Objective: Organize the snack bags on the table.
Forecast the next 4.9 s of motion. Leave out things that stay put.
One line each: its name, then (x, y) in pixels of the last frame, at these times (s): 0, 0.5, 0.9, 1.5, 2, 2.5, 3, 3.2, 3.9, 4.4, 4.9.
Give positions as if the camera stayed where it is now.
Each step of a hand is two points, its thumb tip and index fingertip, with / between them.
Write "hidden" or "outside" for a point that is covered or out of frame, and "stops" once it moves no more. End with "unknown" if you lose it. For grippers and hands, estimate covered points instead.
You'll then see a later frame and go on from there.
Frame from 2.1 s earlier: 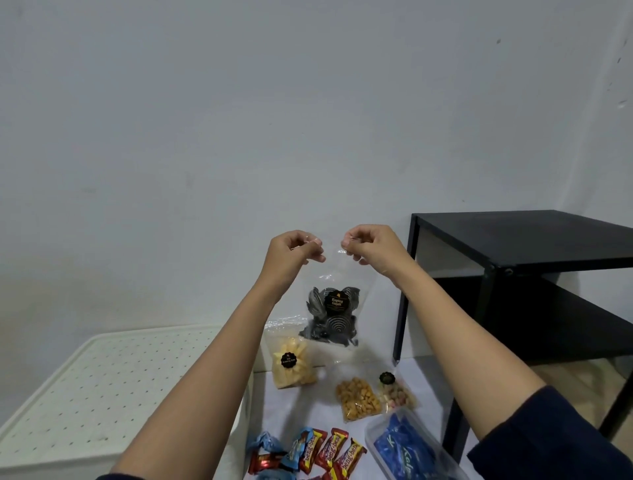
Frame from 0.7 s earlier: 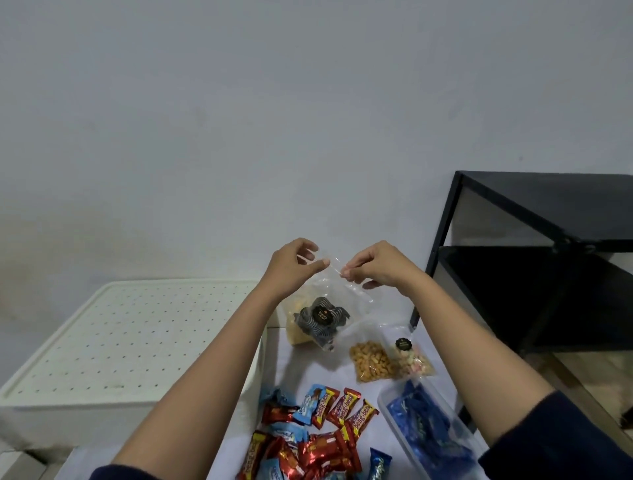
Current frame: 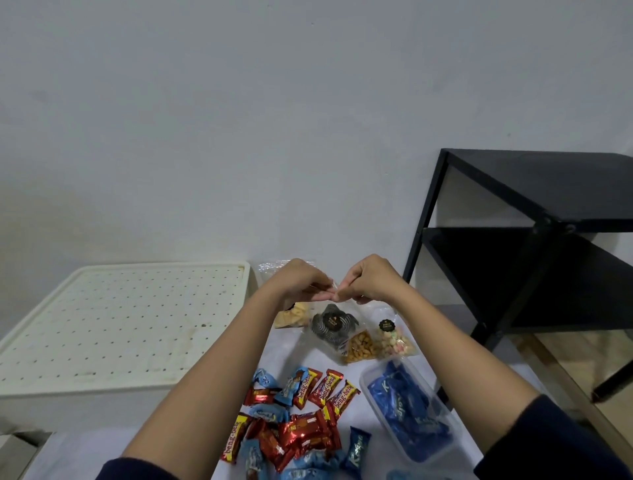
clear bag of black spiral snacks: (334, 325) (337, 318) (339, 320) (325, 311) (319, 307) (320, 306) (312, 305) (311, 312) (291, 330) (291, 335) (291, 335)
left hand: (330, 286)/(333, 290) (335, 276)/(341, 277) (330, 280)/(336, 280) (323, 280)/(328, 279) (323, 280)/(326, 275) (325, 282)/(326, 273) (304, 270)/(308, 267) (306, 276)/(305, 272) (289, 323)/(263, 308) (338, 324)/(328, 313) (345, 332)/(341, 326)
right hand: (333, 298)/(339, 292) (337, 289)/(345, 286) (336, 284)/(338, 285) (328, 280)/(331, 282) (345, 297)/(339, 295) (348, 294)/(345, 289) (327, 293)/(327, 278) (328, 291)/(323, 288) (302, 299)/(302, 296) (360, 318)/(360, 312) (363, 342)/(368, 319)

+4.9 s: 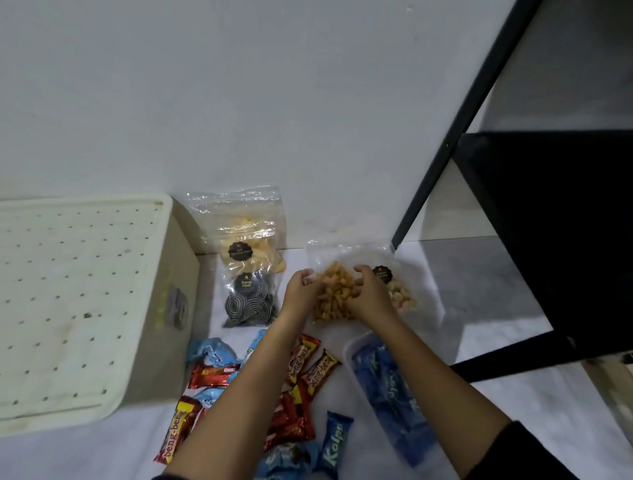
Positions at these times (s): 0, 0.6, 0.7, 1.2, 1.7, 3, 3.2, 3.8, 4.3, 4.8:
clear bag of orange snacks: (334, 287) (333, 264) (335, 253) (341, 207) (300, 237) (281, 228) (253, 238) (289, 234) (268, 243) (284, 248)
left hand: (323, 284)/(318, 275) (314, 234)/(326, 234) (315, 216)/(327, 219) (307, 112)/(326, 142) (241, 149)/(252, 157) (196, 95)/(219, 126) (225, 112)/(234, 136) (240, 115)/(242, 130) (243, 119)/(251, 133) (212, 109)/(223, 129)
right hand: (346, 298)/(354, 265) (345, 244)/(352, 226) (353, 223)/(374, 184) (320, 227)/(344, 134) (309, 204)/(290, 194) (301, 105)/(311, 117) (256, 119)/(278, 134) (304, 129)/(306, 147) (272, 140)/(277, 157) (300, 143)/(316, 160)

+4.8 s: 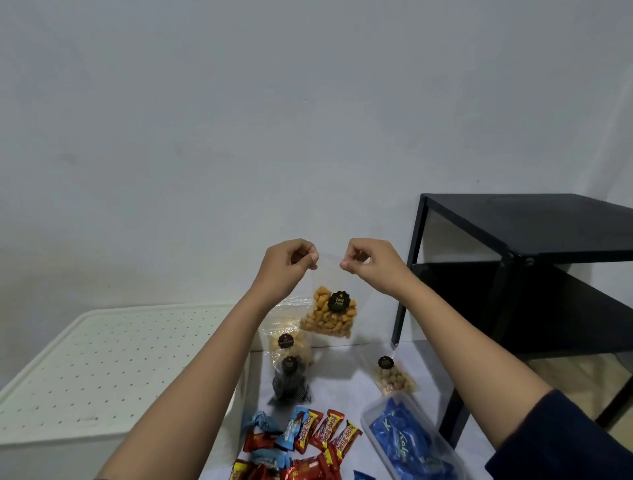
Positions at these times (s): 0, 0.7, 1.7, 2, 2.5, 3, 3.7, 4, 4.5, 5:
clear bag of orange snacks: (332, 304) (324, 304) (319, 304) (329, 308) (333, 310) (332, 320) (320, 310) (313, 324) (325, 353) (328, 347)
left hand: (315, 253)/(318, 259) (312, 259)/(316, 263) (306, 253)/(310, 257) (316, 255)/(320, 261) (321, 258)/(324, 263) (325, 267)/(325, 272) (315, 264)/(317, 269) (318, 271)/(319, 274) (322, 314)/(322, 325) (319, 319)/(326, 325)
right hand: (340, 263)/(345, 268) (358, 262)/(359, 267) (340, 263)/(342, 270) (341, 263)/(342, 270) (340, 267)/(340, 272) (333, 271)/(334, 277) (341, 274)/(340, 284) (337, 292)/(337, 297) (332, 323)/(328, 326) (332, 331)/(331, 332)

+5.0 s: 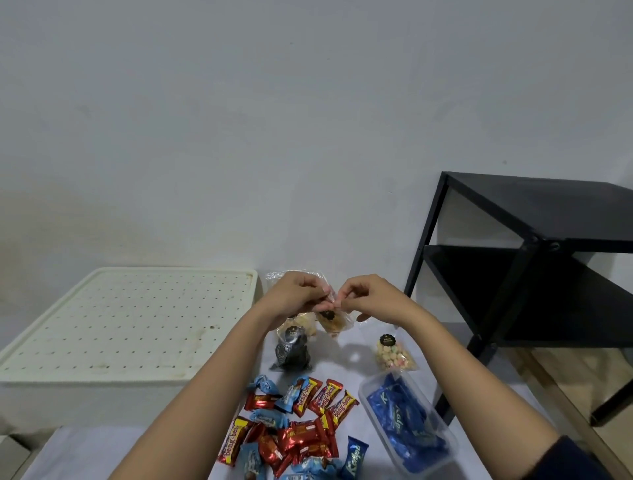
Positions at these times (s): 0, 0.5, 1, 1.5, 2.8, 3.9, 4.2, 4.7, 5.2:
clear bag of orange snacks: (333, 319) (334, 325) (337, 328) (332, 338) (330, 321) (348, 318) (351, 315) (337, 323) (334, 316)
left hand: (327, 291)/(334, 297) (338, 289)/(343, 296) (342, 296)/(347, 293) (343, 295)/(347, 297) (334, 294)/(336, 290) (334, 280)/(333, 276) (342, 306)/(331, 281) (329, 315)/(316, 288) (333, 310)/(318, 288)
right hand: (339, 304)/(337, 304) (346, 301)/(340, 302) (351, 299)/(346, 302) (358, 296)/(357, 302) (348, 301)/(346, 303) (368, 292)/(361, 286) (369, 286)/(362, 283) (352, 300)/(349, 299) (364, 300)/(360, 298)

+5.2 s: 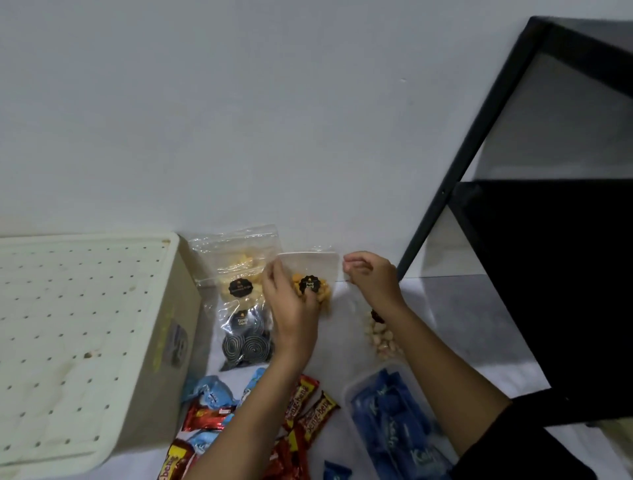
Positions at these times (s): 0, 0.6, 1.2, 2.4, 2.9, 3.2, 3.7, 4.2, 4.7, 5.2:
clear bag of pastel round snacks: (381, 332) (386, 329) (387, 315) (219, 417) outside outside outside (265, 468) (223, 436) (256, 424)
left hand: (305, 289)/(281, 257) (376, 317)/(366, 312) (370, 288)/(363, 268) (62, 49)/(136, 111) (209, 152)/(239, 229) (238, 184)/(269, 233) (259, 205)/(269, 219) (249, 202)/(257, 232) (217, 198)/(224, 228) (257, 210)/(269, 227)
right hand: (353, 267)/(346, 262) (399, 316)/(409, 305) (401, 304)/(409, 295) (430, 88)/(412, 169) (326, 179)/(331, 222) (327, 174)/(313, 209) (317, 202)/(318, 229) (295, 200)/(293, 225) (304, 222)/(302, 253) (318, 211)/(310, 241)

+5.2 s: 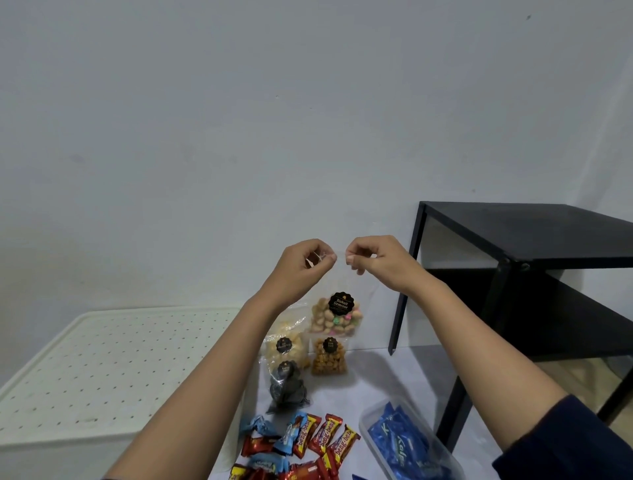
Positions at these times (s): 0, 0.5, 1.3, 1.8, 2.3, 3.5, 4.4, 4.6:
right hand: (349, 258)/(347, 265) (364, 258)/(364, 263) (352, 253)/(352, 259) (357, 262)/(355, 267) (354, 260)/(352, 265) (358, 266)/(359, 273) (360, 262)/(365, 266) (365, 260)/(363, 266)

